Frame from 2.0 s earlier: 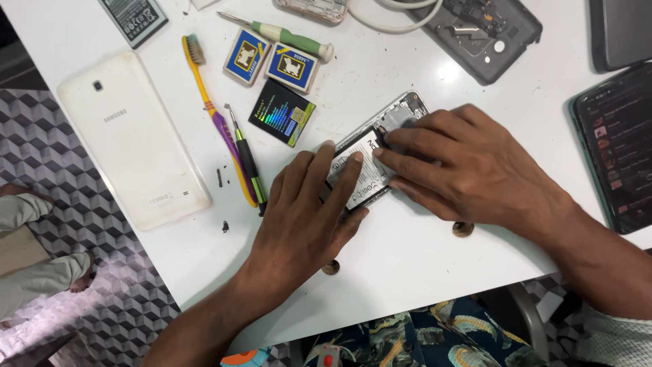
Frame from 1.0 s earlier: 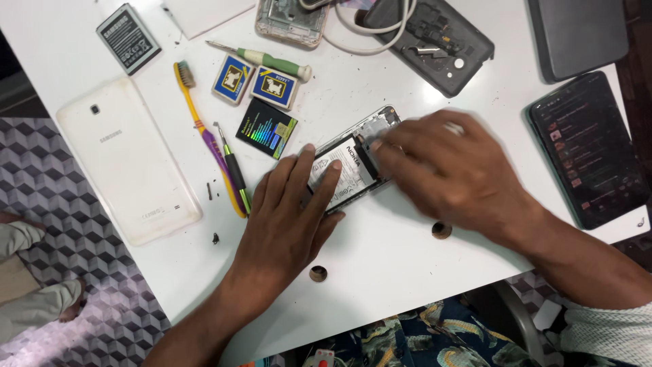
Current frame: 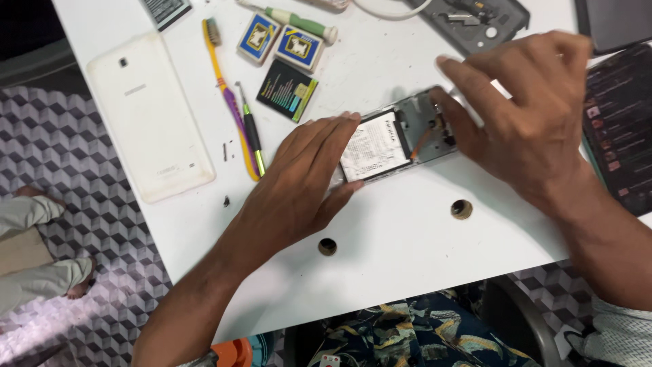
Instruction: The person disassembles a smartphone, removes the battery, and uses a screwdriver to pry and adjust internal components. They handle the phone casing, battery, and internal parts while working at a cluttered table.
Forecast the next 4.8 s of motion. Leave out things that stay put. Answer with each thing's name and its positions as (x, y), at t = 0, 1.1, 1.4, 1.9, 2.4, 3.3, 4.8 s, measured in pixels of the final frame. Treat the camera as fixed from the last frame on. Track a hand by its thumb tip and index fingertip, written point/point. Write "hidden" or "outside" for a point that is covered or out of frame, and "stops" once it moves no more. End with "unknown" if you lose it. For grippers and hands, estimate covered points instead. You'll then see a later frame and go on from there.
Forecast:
opened silver Nokia smartphone: (391, 141) (384, 141) (443, 98) (455, 42) (390, 126) (387, 139) (374, 158)
left hand: (355, 186)/(349, 118) (270, 107)/(272, 91) (256, 92)/(262, 71) (262, 97)/(264, 74) (287, 100)/(310, 88) (322, 135)/(320, 130) outside/(384, 349)
right hand: (443, 99)/(447, 71) (401, 185)/(380, 131) (517, 104)/(416, 93) (535, 26)/(422, 42) (397, 175)/(387, 108) (455, 67)/(461, 36) (494, 60)/(473, 52)

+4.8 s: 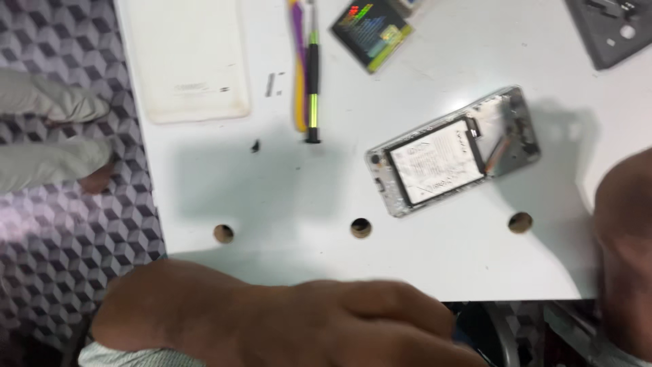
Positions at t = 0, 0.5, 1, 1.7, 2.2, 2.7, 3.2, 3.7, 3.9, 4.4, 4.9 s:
opened silver Nokia smartphone: (453, 152) (453, 152) (453, 152) (453, 152) (453, 152) (453, 152) (453, 152) (453, 152) (453, 152) (453, 152) (439, 143)
black and green screwdriver: (313, 73) (313, 73) (313, 73) (313, 73) (269, 41) outside outside outside outside outside (257, 60)
left hand: outside outside (141, 22)/outside (290, 67)/(259, 48) (281, 55)/(258, 61) outside outside outside outside outside (275, 27)/outside

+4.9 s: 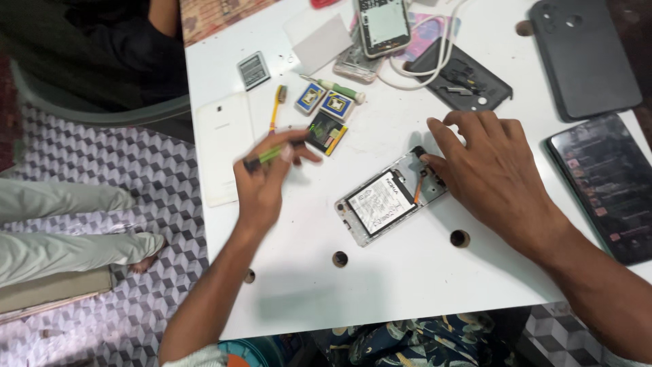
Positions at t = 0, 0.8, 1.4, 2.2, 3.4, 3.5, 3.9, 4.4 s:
black and green screwdriver: (280, 150) (346, 162) (296, 183) (294, 185) (312, 174) (312, 173) (316, 173) (341, 158)
backless phone with black and pale green interior: (383, 19) (383, 19) (383, 19) (370, 20) (383, 21) (382, 21) (380, 38) (392, 30)
worn silver phone housing: (358, 59) (358, 59) (358, 59) (352, 55) (358, 53) (358, 54) (358, 66) (370, 55)
left hand: (290, 143)/(304, 132) (354, 179)/(361, 162) (344, 169)/(346, 154) (345, 169)/(345, 154) (348, 168)/(350, 152) (349, 168)/(351, 153) (347, 166)/(350, 151) (345, 164)/(349, 153)
right hand: (428, 166)/(434, 124) (425, 210)/(415, 132) (392, 100)/(377, 69) (385, 74)/(363, 58) (385, 74)/(373, 71) (384, 75)/(372, 73) (394, 69)/(378, 69) (429, 201)/(436, 131)

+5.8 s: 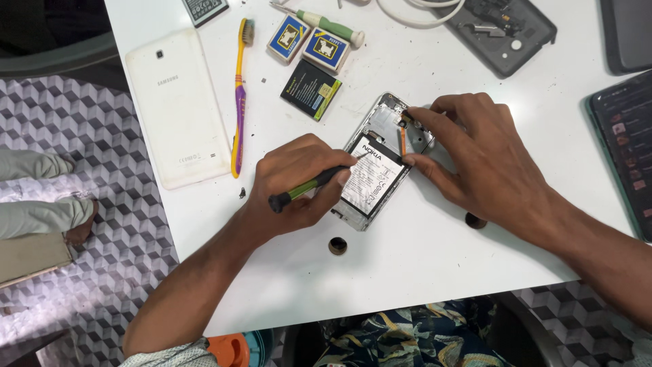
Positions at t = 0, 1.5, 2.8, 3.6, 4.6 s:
opened silver Nokia smartphone: (379, 161) (364, 149) stops
black and green screwdriver: (318, 180) (356, 231) (341, 201) (328, 183) (351, 199)
left hand: (345, 169)/(350, 164) (374, 209)/(378, 189) (365, 195)/(370, 172) (350, 172)/(350, 152) (370, 196)/(380, 171)
right hand: (410, 168)/(413, 114) (407, 169)/(406, 119) (410, 170)/(406, 123) (410, 172)/(406, 121) (418, 166)/(397, 148)

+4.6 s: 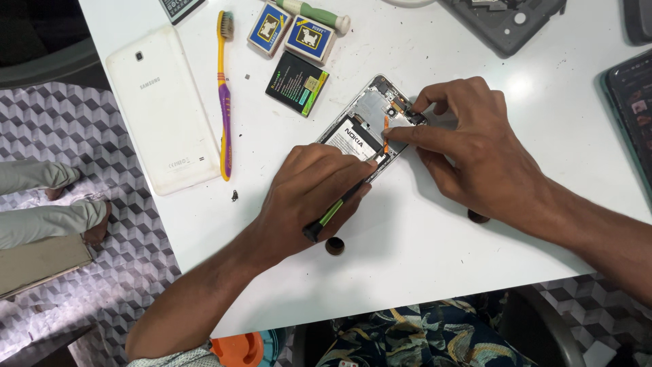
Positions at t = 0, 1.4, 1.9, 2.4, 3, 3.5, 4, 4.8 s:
opened silver Nokia smartphone: (362, 143) (361, 144) (362, 147) (363, 146) (363, 144) (362, 145) (374, 169) (376, 179)
black and green screwdriver: (344, 199) (329, 182) (327, 171) (334, 169) (339, 176) (332, 178) (323, 171) (323, 182)
left hand: (365, 193)/(372, 168) (352, 173)/(358, 152) (345, 162)/(352, 140) (352, 163)/(355, 138) (351, 166)/(358, 137) (345, 163)/(351, 134) (343, 166)/(351, 141) (344, 173)/(348, 148)
right hand: (418, 155)/(393, 138) (421, 152)/(393, 139) (407, 167)/(395, 126) (406, 167)/(397, 127) (401, 177)/(396, 127) (401, 182)/(395, 126) (406, 200)/(392, 111) (406, 174)/(395, 123)

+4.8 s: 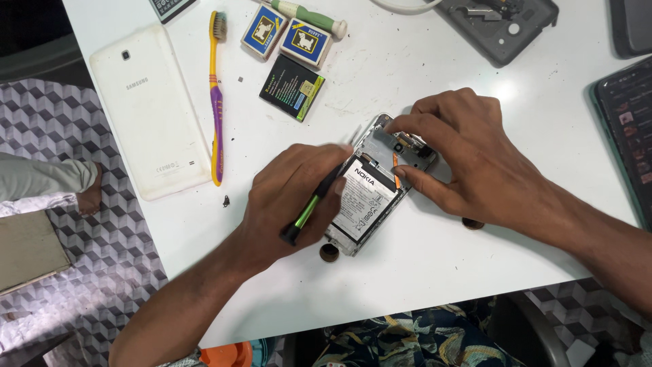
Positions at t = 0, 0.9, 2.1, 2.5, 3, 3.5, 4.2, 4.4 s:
black and green screwdriver: (321, 190) (351, 208) (357, 214) (347, 208) (346, 202) (348, 208) (347, 212) (350, 215)
left hand: (342, 180)/(347, 155) (367, 198)/(366, 173) (368, 201)/(366, 177) (367, 199)/(364, 174) (362, 191)/(359, 168) (364, 197)/(362, 174) (365, 201)/(362, 179) (367, 202)/(364, 180)

